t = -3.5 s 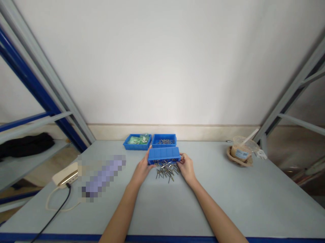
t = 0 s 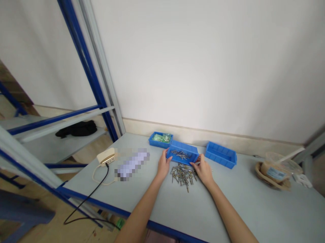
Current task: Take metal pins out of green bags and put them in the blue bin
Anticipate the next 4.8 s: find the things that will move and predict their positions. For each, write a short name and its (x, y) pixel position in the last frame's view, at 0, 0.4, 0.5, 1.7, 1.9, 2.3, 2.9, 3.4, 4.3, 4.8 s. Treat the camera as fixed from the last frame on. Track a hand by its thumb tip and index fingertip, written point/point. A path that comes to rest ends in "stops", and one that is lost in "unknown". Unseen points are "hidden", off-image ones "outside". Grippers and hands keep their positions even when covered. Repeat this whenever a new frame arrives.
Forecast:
small blue plastic bin: (183, 153) (183, 152) (183, 156) (188, 146) (188, 146) (186, 146) (184, 144) stops
small blue plastic bin: (161, 140) (161, 140) (161, 140) (161, 140) (161, 140) (161, 140) (161, 140) (160, 140) (172, 149) (174, 149)
bunch of green bags: (162, 138) (162, 138) (162, 138) (162, 138) (162, 138) (162, 138) (162, 138) (161, 138) (172, 149) (176, 156)
bunch of silver metal pins: (180, 155) (183, 163) (184, 168) (184, 168) (184, 168) (184, 168) (184, 168) hidden hidden hidden
left hand: (171, 156)/(169, 150) (171, 156)/(168, 147) (171, 157)/(169, 147) (174, 159)/(175, 154) (154, 156)/(153, 151) (140, 160)/(139, 153) (139, 158)/(141, 153) (130, 156)/(136, 152) (163, 150)/(162, 146) (168, 156)/(165, 145)
right hand: (191, 162)/(195, 158) (192, 162)/(196, 155) (193, 163)/(196, 155) (205, 144)/(208, 144) (204, 145)/(210, 146) (195, 147)/(201, 146) (194, 144)/(199, 144) (168, 148)/(167, 144) (183, 163)/(177, 160) (189, 165)/(184, 166)

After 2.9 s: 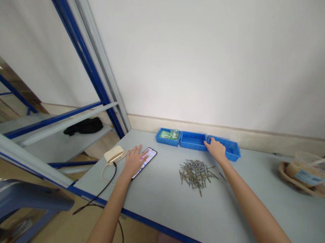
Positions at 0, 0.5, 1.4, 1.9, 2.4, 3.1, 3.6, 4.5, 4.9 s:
small blue plastic bin: (168, 137) (168, 137) (182, 148) (185, 148) (184, 151) (168, 130) (169, 136) stops
bunch of green bags: (169, 134) (169, 135) (182, 148) (187, 155) (181, 173) stops
left hand: (147, 156)/(148, 150) (138, 156)/(144, 150) (172, 148)/(171, 143) (178, 155)/(174, 143) (180, 159)/(182, 148) (158, 130)/(155, 126) (162, 133)/(159, 130) (140, 160)/(141, 150) (139, 159)/(144, 153)
right hand: (205, 141)/(211, 140) (177, 146)/(175, 141) (195, 162)/(187, 158) (201, 164)/(195, 164) (204, 165)/(198, 166) (206, 162)/(202, 165) stops

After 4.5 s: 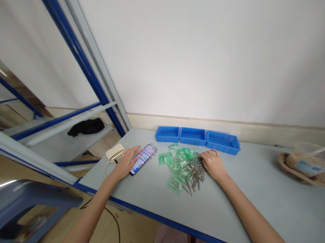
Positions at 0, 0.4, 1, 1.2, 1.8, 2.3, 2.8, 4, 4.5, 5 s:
smartphone: (142, 159) (142, 159) (142, 159) (142, 158) (135, 155) (132, 152) stops
cream and gold power bank: (115, 152) (115, 152) (115, 152) (115, 152) (115, 152) (115, 152) (112, 151) (113, 148) (117, 146) (124, 142)
left hand: (139, 156)/(141, 147) (139, 156)/(144, 150) (135, 153)/(133, 144) (142, 166)/(135, 151) (135, 161)/(126, 151) (133, 157)/(124, 150) (123, 150)/(125, 147) (125, 162)/(127, 156) (117, 146)/(111, 144) (120, 141)/(112, 137)
right hand: (204, 157)/(200, 159) (204, 157)/(200, 159) (206, 155)/(201, 157) (205, 156)/(200, 158) (204, 156)/(199, 155) (199, 159)/(192, 156) stops

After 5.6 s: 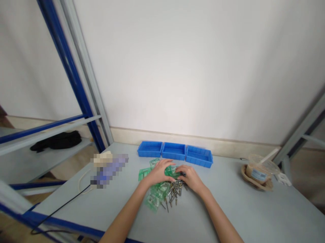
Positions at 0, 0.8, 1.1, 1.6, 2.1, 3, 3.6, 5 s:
bunch of green bags: (156, 185) (150, 177) stops
left hand: (176, 182)/(176, 164) (172, 160)/(176, 161) (176, 169)/(176, 169) (179, 173)/(181, 171) (177, 168)/(177, 171) (177, 168)/(176, 173) (115, 178)/(113, 171) (178, 169)/(178, 168)
right hand: (178, 177)/(174, 174) (189, 175)/(186, 175) (187, 175)/(185, 175) (182, 170)/(182, 174) (182, 169)/(180, 171) (181, 168)/(180, 172) (182, 167)/(184, 175) (181, 166)/(182, 177)

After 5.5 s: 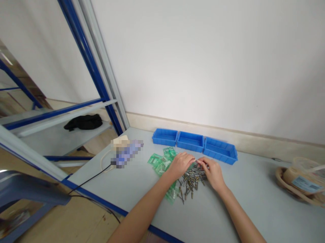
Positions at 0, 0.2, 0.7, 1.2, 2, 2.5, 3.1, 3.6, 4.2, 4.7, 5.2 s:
single metal pin: (197, 160) (196, 160) (195, 160) (195, 161) (197, 161) (201, 157) (204, 153) hidden hidden hidden hidden
left hand: (194, 160)/(193, 162) (194, 160)/(191, 165) (193, 159)/(191, 165) (194, 160)/(190, 168) (126, 160)/(127, 158) (118, 159)/(118, 157) (116, 156)/(121, 152) (124, 157)/(128, 154) (123, 156)/(125, 153) (102, 152)/(108, 150) (185, 160)/(186, 162)
right hand: (198, 161)/(197, 166) (197, 161)/(196, 163) (197, 162)/(195, 162) (196, 162)/(198, 171) (200, 160)/(200, 168) (204, 158)/(202, 157) (207, 155)/(204, 154) (211, 144)/(209, 144) (208, 152)/(205, 150) (195, 163)/(193, 161) (199, 171)/(197, 172)

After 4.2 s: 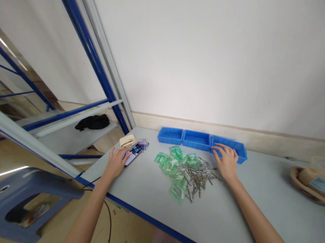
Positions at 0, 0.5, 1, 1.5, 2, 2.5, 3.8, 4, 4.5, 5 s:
left hand: (130, 154)/(132, 151) (111, 150)/(116, 148) (192, 159)/(193, 160) (197, 157)/(197, 157) (198, 157)/(197, 159) (199, 160)/(199, 159) (205, 163)/(202, 164) stops
right hand: (215, 151)/(212, 148) (202, 161)/(200, 159) (206, 170)/(204, 170) (203, 167)/(202, 168) (230, 184)/(225, 177) (221, 171)/(219, 173) (208, 163)/(206, 167) (207, 163)/(205, 166) (209, 160)/(210, 171) (209, 161)/(209, 168)

